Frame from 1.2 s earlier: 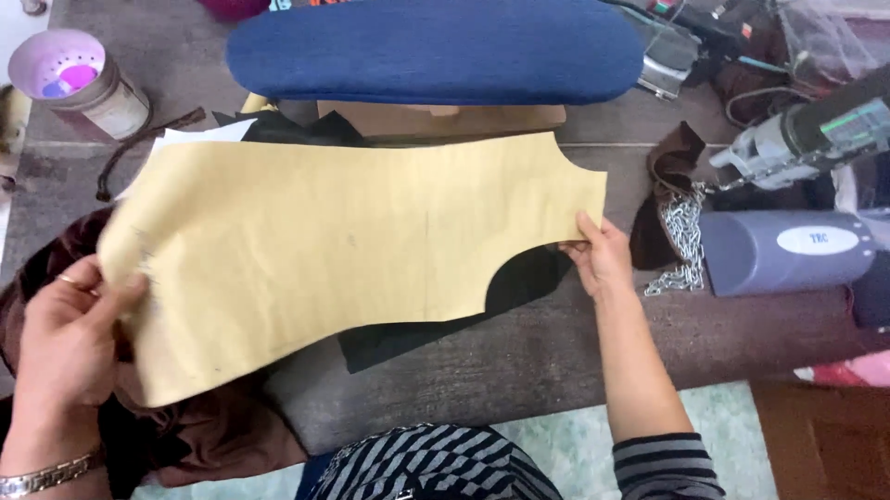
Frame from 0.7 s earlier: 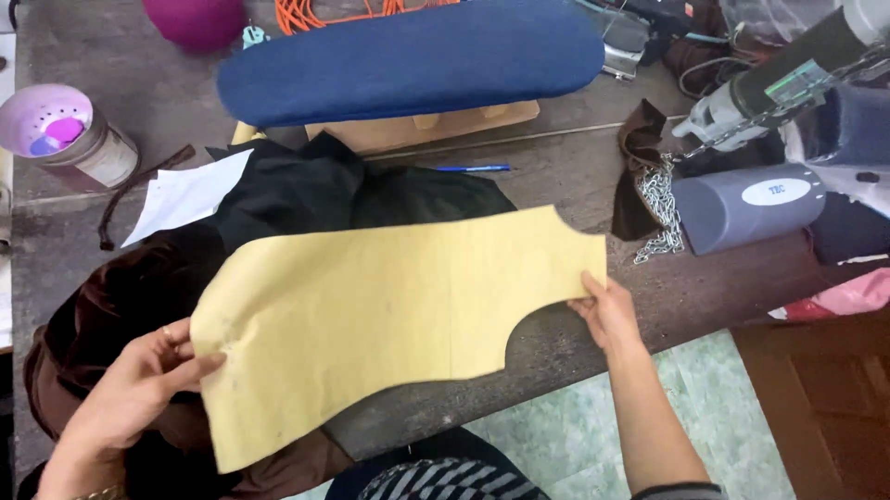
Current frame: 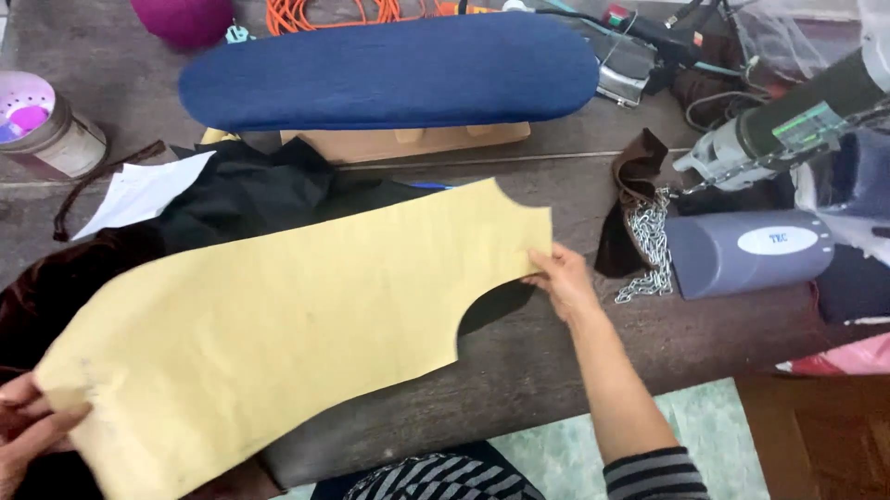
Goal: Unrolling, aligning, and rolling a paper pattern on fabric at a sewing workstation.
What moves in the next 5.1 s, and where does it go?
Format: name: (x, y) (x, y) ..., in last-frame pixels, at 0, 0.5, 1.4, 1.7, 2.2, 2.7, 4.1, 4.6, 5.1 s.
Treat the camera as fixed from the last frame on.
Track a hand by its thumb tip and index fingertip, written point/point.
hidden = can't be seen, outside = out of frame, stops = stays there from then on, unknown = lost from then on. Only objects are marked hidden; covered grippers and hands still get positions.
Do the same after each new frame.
yellow paper pattern: (289, 326) (478, 280) (543, 291) (574, 296) (484, 319) (481, 322) (565, 249) stops
left hand: (84, 411)/(83, 373) (383, 355)/(377, 343) (425, 368)/(421, 351) (413, 296)/(422, 278) (338, 312)/(330, 316) (327, 319)/(314, 335) (306, 286)/(286, 290) (314, 241)/(299, 232) (306, 287)/(302, 273)
right hand: (529, 253)/(525, 244) (556, 238)/(554, 225) unknown

